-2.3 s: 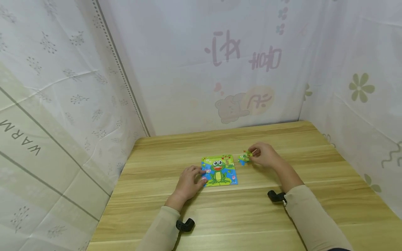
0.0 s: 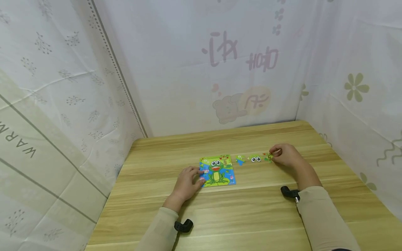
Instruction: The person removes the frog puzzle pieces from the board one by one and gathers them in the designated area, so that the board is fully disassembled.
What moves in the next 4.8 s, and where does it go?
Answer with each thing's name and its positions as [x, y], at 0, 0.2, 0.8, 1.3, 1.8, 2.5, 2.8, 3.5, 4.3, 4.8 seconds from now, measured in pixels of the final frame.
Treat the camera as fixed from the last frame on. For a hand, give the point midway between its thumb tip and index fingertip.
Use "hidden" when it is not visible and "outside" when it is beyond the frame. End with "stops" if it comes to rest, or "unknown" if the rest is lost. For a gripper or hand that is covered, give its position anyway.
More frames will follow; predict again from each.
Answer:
right hand: [268, 157] [268, 157] [268, 157] [264, 153] [252, 156] [230, 162] [223, 165] [214, 170] [206, 173] [205, 172]

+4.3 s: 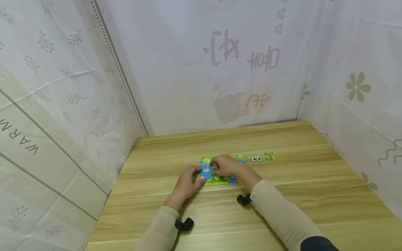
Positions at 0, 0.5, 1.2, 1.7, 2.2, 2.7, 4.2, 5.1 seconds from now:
blue puzzle piece with pink lotus: [207, 170] [207, 170] [207, 170] [207, 169] [207, 169] [208, 169] [217, 167] [228, 167]
right hand: [207, 172] [206, 172] [206, 171] [207, 169] [207, 168] [208, 168] [218, 167] [229, 167]

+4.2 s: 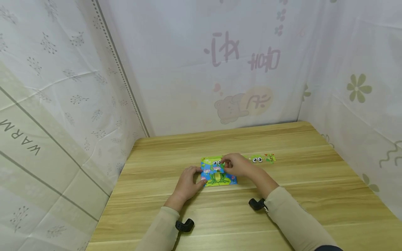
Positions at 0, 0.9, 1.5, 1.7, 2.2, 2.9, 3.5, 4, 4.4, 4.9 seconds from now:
blue puzzle piece with pink lotus: [218, 168] [229, 168] [234, 169] [236, 169] [242, 170] stops
right hand: [219, 168] [230, 168] [236, 169] [237, 169] [244, 171] stops

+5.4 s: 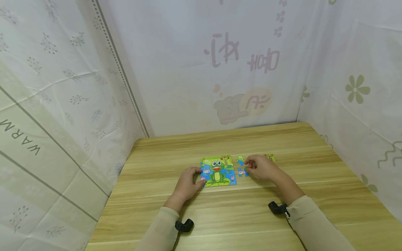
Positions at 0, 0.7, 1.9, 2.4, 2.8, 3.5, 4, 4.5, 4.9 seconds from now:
right hand: [242, 169] [232, 167] [216, 170] [214, 172] [211, 172] [209, 172] [212, 172] stops

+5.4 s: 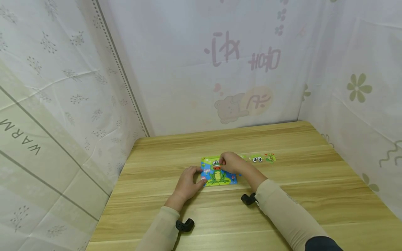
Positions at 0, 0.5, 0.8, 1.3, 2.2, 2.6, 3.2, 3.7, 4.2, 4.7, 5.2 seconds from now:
frog mouth and belly puzzle piece: [217, 170] [218, 169] [218, 169] [219, 169] [227, 169] [233, 169] [245, 169] [252, 169] [256, 170] stops
right hand: [216, 168] [217, 167] [217, 167] [218, 166] [226, 167] [232, 167] [245, 168] [252, 167] [255, 168] stops

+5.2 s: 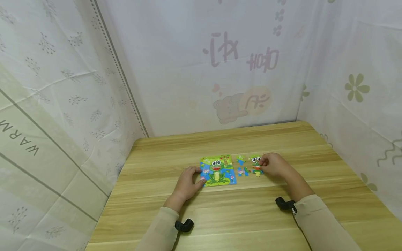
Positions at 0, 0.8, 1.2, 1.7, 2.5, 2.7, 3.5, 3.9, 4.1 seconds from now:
right hand: [257, 169] [259, 169] [259, 169] [252, 166] [233, 168] [229, 169] [224, 169] stops

